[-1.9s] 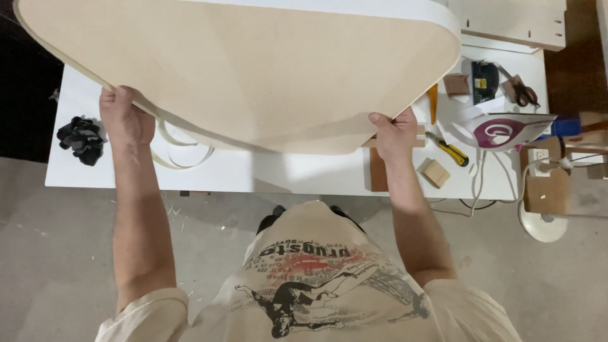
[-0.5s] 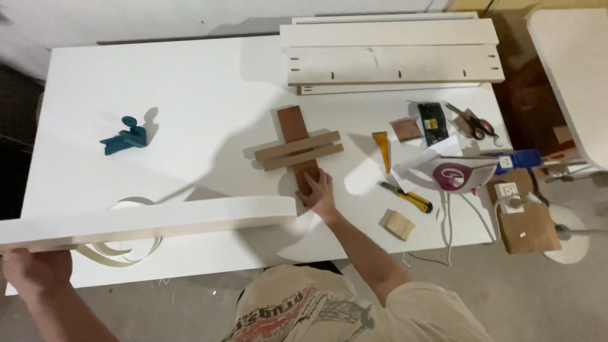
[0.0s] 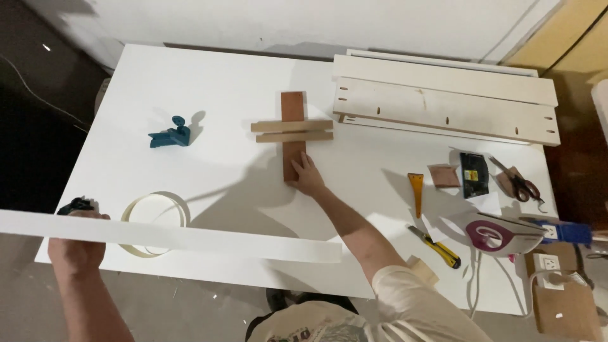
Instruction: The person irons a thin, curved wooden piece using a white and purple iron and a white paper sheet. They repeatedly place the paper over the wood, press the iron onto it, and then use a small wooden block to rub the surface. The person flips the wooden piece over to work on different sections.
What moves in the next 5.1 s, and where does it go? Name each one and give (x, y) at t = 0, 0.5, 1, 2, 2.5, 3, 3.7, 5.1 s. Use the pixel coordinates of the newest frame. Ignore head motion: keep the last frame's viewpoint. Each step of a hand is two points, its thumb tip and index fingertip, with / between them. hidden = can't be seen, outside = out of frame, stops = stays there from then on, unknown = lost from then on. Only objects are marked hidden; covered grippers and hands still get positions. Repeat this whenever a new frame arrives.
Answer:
curved wooden board with white edge band: (161, 237) (222, 216) (162, 238) (213, 211) (352, 220) (301, 236) (223, 238) (208, 274)
cross-shaped wooden stand: (294, 132) (289, 120) stops
left hand: (73, 221)/(88, 217) (80, 221)/(63, 201) (77, 204)/(61, 198) (134, 213)/(126, 214) (210, 212)/(203, 208) (259, 223)/(262, 220) (236, 234)/(239, 225) (330, 254)/(331, 250)
right hand: (286, 184)/(294, 161) (309, 254)/(283, 218) (189, 238)/(153, 220) (282, 218)/(308, 192) (484, 240)/(503, 218) (408, 247)/(410, 224) (348, 244)/(352, 227) (374, 250)/(387, 229)

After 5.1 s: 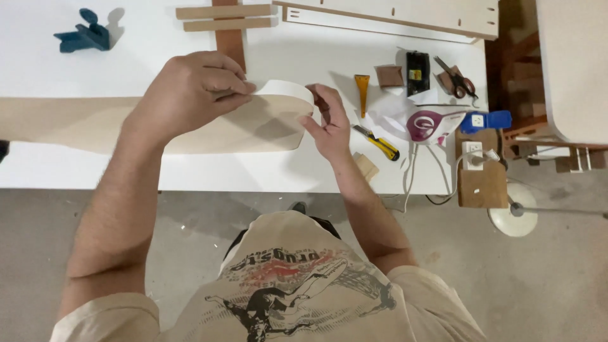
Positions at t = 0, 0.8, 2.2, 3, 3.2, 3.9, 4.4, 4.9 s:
curved wooden board with white edge band: (119, 123) (204, 125) (195, 127) (212, 121) (211, 123) (143, 128) (114, 128) (121, 125)
white paper sheet: (404, 112) (404, 112) (378, 107) (383, 112) (383, 112) (343, 96) (250, 95) (273, 80)
white and purple iron: (432, 124) (432, 124) (432, 124) (455, 140) (453, 141) (443, 144) stops
left hand: (249, 97)/(249, 91) (254, 98)/(254, 90) (253, 97)/(253, 86) (252, 89)/(251, 83) (252, 91)/(250, 83) (255, 98)/(255, 91) (251, 96)/(260, 52) (248, 93)/(257, 57)
right hand: (307, 116)/(318, 92) (378, 133)/(382, 130) (361, 117)/(360, 115) (439, 151)/(439, 154) (439, 152)/(441, 156) (351, 96)/(352, 93) (285, 95)/(277, 93) (322, 114)/(326, 89)

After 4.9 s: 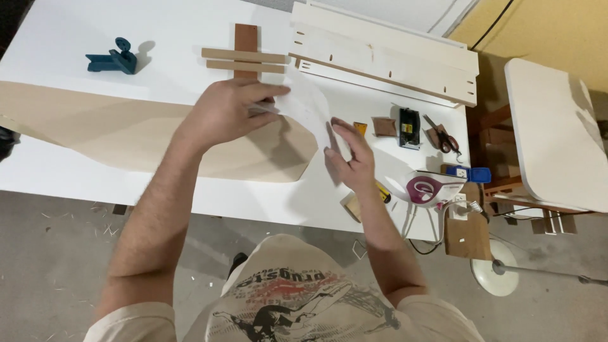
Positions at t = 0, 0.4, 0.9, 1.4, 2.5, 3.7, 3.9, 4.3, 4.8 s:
curved wooden board with white edge band: (152, 133) (159, 133) (156, 136) (154, 138) (172, 135) (160, 141) (153, 137) (144, 138) (133, 141)
white paper sheet: (309, 105) (328, 109) (333, 110) (331, 114) (334, 110) (328, 111) (321, 112) (299, 110) (265, 112)
white and purple iron: (430, 189) (430, 189) (430, 189) (430, 189) (430, 189) (353, 141) (348, 144) (356, 147) (363, 146)
left hand: (269, 120)/(282, 91) (271, 121)/(279, 97) (279, 121)/(279, 111) (294, 132)/(292, 116) (299, 129)/(306, 112) (298, 130)/(298, 114) (300, 127)/(301, 112) (280, 122)/(286, 113) (265, 122)/(265, 119)
right hand: (330, 147)/(335, 125) (330, 129)/(328, 122) (331, 130)/(330, 128) (333, 133)/(331, 133) (395, 187)/(397, 188) (378, 146)/(373, 150) (371, 143)/(368, 146) (379, 143)/(373, 150) (383, 140)/(378, 145)

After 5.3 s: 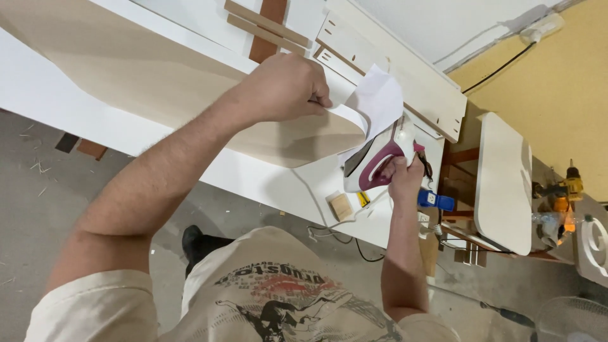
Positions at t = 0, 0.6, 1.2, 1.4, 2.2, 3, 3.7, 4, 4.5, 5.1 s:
curved wooden board with white edge band: (176, 84) (173, 82) (173, 84) (176, 79) (171, 75) (178, 75) (188, 79) (188, 76) (182, 80) (180, 76)
white paper sheet: (377, 105) (367, 99) (353, 94) (349, 95) (336, 99) (349, 95) (382, 102) (387, 102) (365, 95) (342, 91)
white and purple iron: (380, 159) (387, 152) (392, 147) (394, 147) (398, 134) (394, 139) (386, 152) (379, 157) (388, 148) (393, 141)
right hand: (401, 154)/(397, 163) (404, 157)/(405, 161) (404, 147)/(414, 150) (401, 147)/(416, 135) (405, 132)/(427, 120) (401, 138)/(419, 142) (405, 153)/(402, 160) (398, 157)/(393, 163) (397, 156)/(402, 161) (399, 142)/(421, 133)

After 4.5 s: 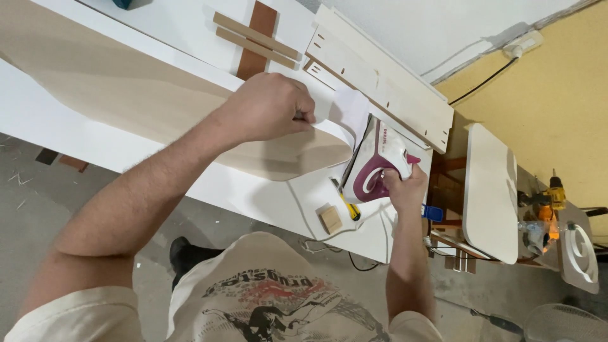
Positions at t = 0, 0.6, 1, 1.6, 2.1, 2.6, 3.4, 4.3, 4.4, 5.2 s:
curved wooden board with white edge band: (166, 100) (163, 96) (159, 92) (169, 98) (175, 106) (178, 109) (171, 99) (167, 93) (169, 93) (162, 94)
white paper sheet: (352, 114) (329, 110) (323, 112) (342, 112) (356, 113) (358, 108) (374, 131) (375, 132) (375, 132) (353, 123)
white and purple iron: (377, 163) (381, 158) (384, 155) (372, 162) (362, 164) (361, 164) (352, 170) (359, 176) (358, 176) (374, 160)
left hand: (304, 124)/(303, 127) (303, 124)/(302, 126) (303, 124)/(300, 125) (301, 127)/(305, 124) (340, 130)/(331, 121) (366, 124)/(351, 126) (323, 136)/(326, 125) (290, 118)/(293, 118) (290, 117)/(293, 118) (287, 118)/(288, 121)
right hand: (386, 170)/(391, 176) (387, 159)/(409, 149) (389, 155)/(413, 150) (374, 163)/(389, 169) (372, 165)/(375, 176) (370, 166)/(376, 175) (371, 169)/(367, 172) (381, 170)/(377, 172) (379, 170)/(374, 173) (387, 162)/(389, 172)

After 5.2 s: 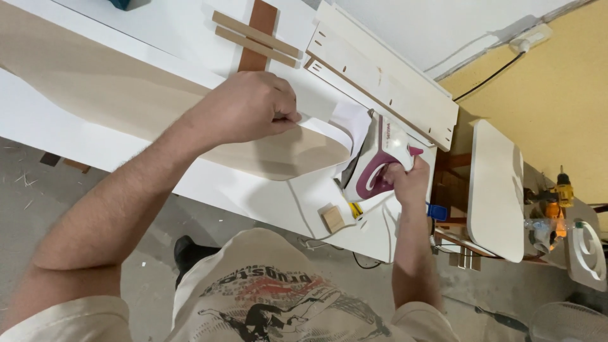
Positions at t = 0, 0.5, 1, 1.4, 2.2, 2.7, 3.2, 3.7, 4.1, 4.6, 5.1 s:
curved wooden board with white edge band: (161, 100) (160, 96) (152, 92) (149, 91) (142, 89) (143, 88) (138, 89) (129, 82) (137, 85) (176, 104) (254, 130)
white paper sheet: (354, 126) (331, 129) (321, 132) (321, 135) (322, 136) (319, 135) (317, 133) (322, 140) (323, 141) (339, 157) (339, 157)
white and purple iron: (377, 161) (380, 157) (384, 153) (381, 148) (380, 145) (378, 145) (375, 149) (374, 149) (374, 147) (408, 166) (395, 193)
right hand: (390, 163)/(392, 173) (387, 159)/(406, 152) (389, 150)/(415, 147) (386, 151)/(433, 148) (381, 152)/(430, 136) (378, 150)/(431, 143) (380, 142)/(422, 141) (372, 127)/(414, 145) (372, 128)/(415, 144) (419, 158)/(436, 160) (394, 199)/(402, 199)

